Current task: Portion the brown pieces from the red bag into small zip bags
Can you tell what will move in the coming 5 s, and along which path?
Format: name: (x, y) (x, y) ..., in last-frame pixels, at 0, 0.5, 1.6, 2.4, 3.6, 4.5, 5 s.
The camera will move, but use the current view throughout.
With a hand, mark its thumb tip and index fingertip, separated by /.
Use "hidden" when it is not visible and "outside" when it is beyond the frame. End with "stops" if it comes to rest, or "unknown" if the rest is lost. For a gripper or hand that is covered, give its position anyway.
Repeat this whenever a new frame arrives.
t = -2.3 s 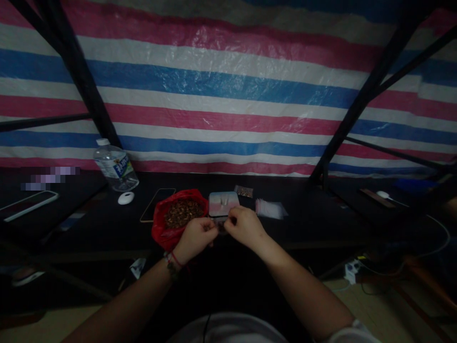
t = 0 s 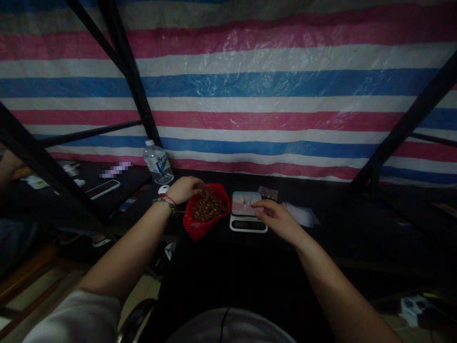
small clear zip bag: (203, 192) (206, 192) (250, 204) (320, 198) hidden hidden hidden
small clear zip bag: (268, 193) (268, 193) (268, 193) (268, 193) (271, 181) (235, 215) (239, 228)
left hand: (202, 191)/(205, 188) (208, 187)/(211, 188) (244, 208)/(242, 206) (249, 231)/(248, 227) (241, 219)/(242, 215) (238, 214)/(237, 220) (244, 225)/(240, 232)
right hand: (256, 213)/(252, 207) (267, 207)/(263, 206) (256, 206)/(256, 205) (322, 188)/(317, 189) (277, 187)/(272, 181) (247, 215)/(244, 211) (242, 229)/(237, 235)

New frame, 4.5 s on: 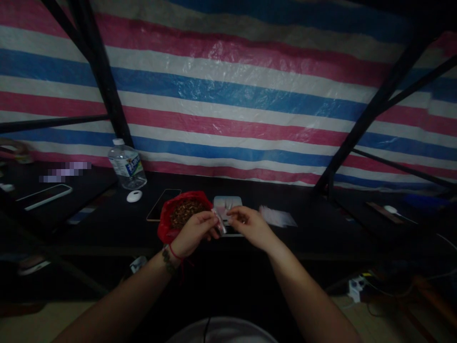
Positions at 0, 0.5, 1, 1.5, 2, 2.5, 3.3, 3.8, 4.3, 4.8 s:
small clear zip bag: (220, 221) (223, 234) (226, 230) (227, 235) (226, 220) (191, 202) (183, 197) (182, 197) (191, 196) (237, 208)
left hand: (221, 220)/(220, 226) (226, 230)/(223, 238) (219, 236)/(218, 241) (226, 238)/(223, 243) (218, 222)/(218, 214) (184, 203)/(182, 198) (182, 193)/(182, 192) (182, 190)/(180, 191) (186, 187)/(185, 187) (231, 212)/(226, 207)
right hand: (230, 221)/(227, 216) (225, 234)/(220, 241) (233, 229)/(234, 234) (228, 239)/(223, 240) (235, 223)/(230, 214) (251, 205)/(247, 204) (256, 204)/(251, 203) (255, 205)/(251, 205) (249, 209)/(245, 207) (249, 208)/(247, 208)

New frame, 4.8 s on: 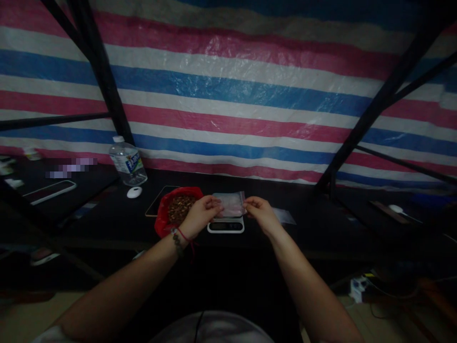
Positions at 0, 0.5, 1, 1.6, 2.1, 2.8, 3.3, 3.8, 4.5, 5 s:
small clear zip bag: (229, 204) (274, 194) (278, 211) hidden hidden hidden hidden hidden hidden hidden
stack of empty zip bags: (284, 216) (284, 216) (284, 216) (286, 214) (288, 210) (288, 211) (280, 204) (285, 205) (294, 212) (289, 212)
left hand: (226, 208)/(221, 203) (271, 197)/(270, 187) (268, 213)/(264, 205) (264, 214)/(265, 212) (275, 213)/(273, 206) (269, 204)/(271, 198) (264, 206)/(257, 193) unknown
right hand: (244, 205)/(243, 205) (283, 197)/(283, 186) (291, 210)/(284, 209) (279, 222)/(276, 209) (275, 217)/(276, 200) (281, 214)/(277, 209) (273, 213)/(273, 201) (274, 213)/(272, 206) (281, 214)/(277, 210) (278, 218)/(277, 214)

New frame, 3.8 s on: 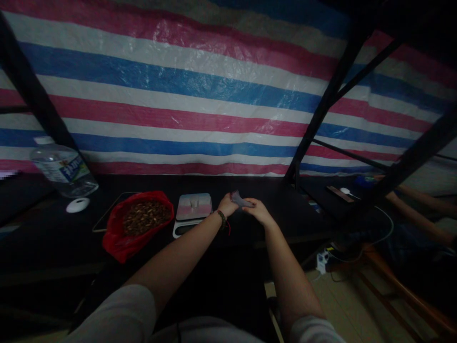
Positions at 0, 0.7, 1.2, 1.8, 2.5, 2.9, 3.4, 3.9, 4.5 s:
stack of empty zip bags: (241, 201) (246, 207) (245, 207) (240, 206) (102, 227) (104, 259) (109, 274) (85, 269) (76, 280)
right hand: (243, 209)/(242, 202) (249, 208)/(246, 205) (247, 213)/(246, 209) (241, 209)/(239, 207) (196, 225)/(195, 214) (177, 245)/(191, 241) (184, 242)/(198, 249) (188, 232)/(203, 240) (185, 234)/(198, 244)

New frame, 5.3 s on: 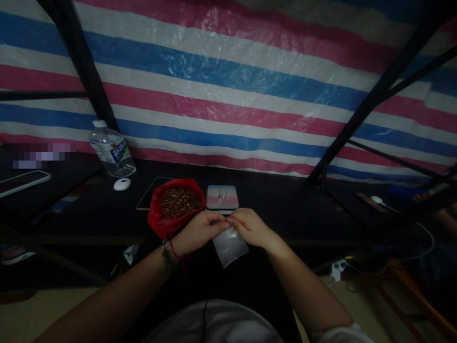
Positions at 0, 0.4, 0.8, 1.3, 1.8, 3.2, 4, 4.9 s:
stack of empty zip bags: (230, 244) (229, 238) (229, 244) (227, 246) (224, 254) (221, 240) (219, 238) (277, 187)
left hand: (229, 225)/(228, 231) (226, 223)/(225, 230) (228, 228)/(219, 238) (225, 227)/(209, 242) (227, 231)/(211, 243) (227, 223)/(228, 230) (220, 217)/(217, 231) (222, 221)/(227, 217)
right hand: (228, 220)/(234, 230) (228, 220)/(237, 229) (228, 225)/(242, 237) (230, 227)/(239, 235) (225, 229)/(236, 239) (230, 219)/(236, 231) (225, 221)/(227, 229) (283, 185)/(282, 186)

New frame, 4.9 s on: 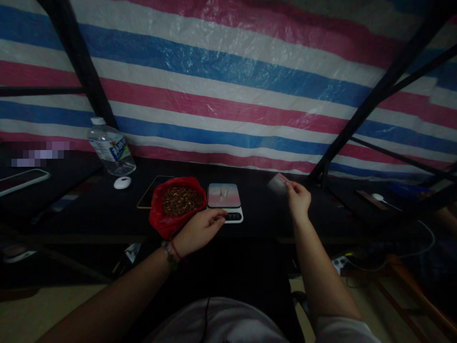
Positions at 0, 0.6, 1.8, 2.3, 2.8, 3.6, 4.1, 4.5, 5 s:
stack of empty zip bags: (279, 185) (257, 193) stops
red plastic bag of brown pieces: (178, 204) (178, 204) (178, 204) (178, 204) (186, 207) (188, 196) (189, 200) stops
black phone with gold edge: (151, 191) (151, 191) hidden (132, 202) stops
left hand: (224, 219)/(229, 215) (227, 222)/(221, 235) unknown
right hand: (285, 183)/(284, 184) (256, 202)/(257, 199) (251, 201)/(250, 209) (250, 202)/(248, 209) (249, 202)/(249, 211) (250, 202)/(249, 211) (248, 203)/(249, 211) (248, 203)/(249, 212) (237, 196)/(235, 188)

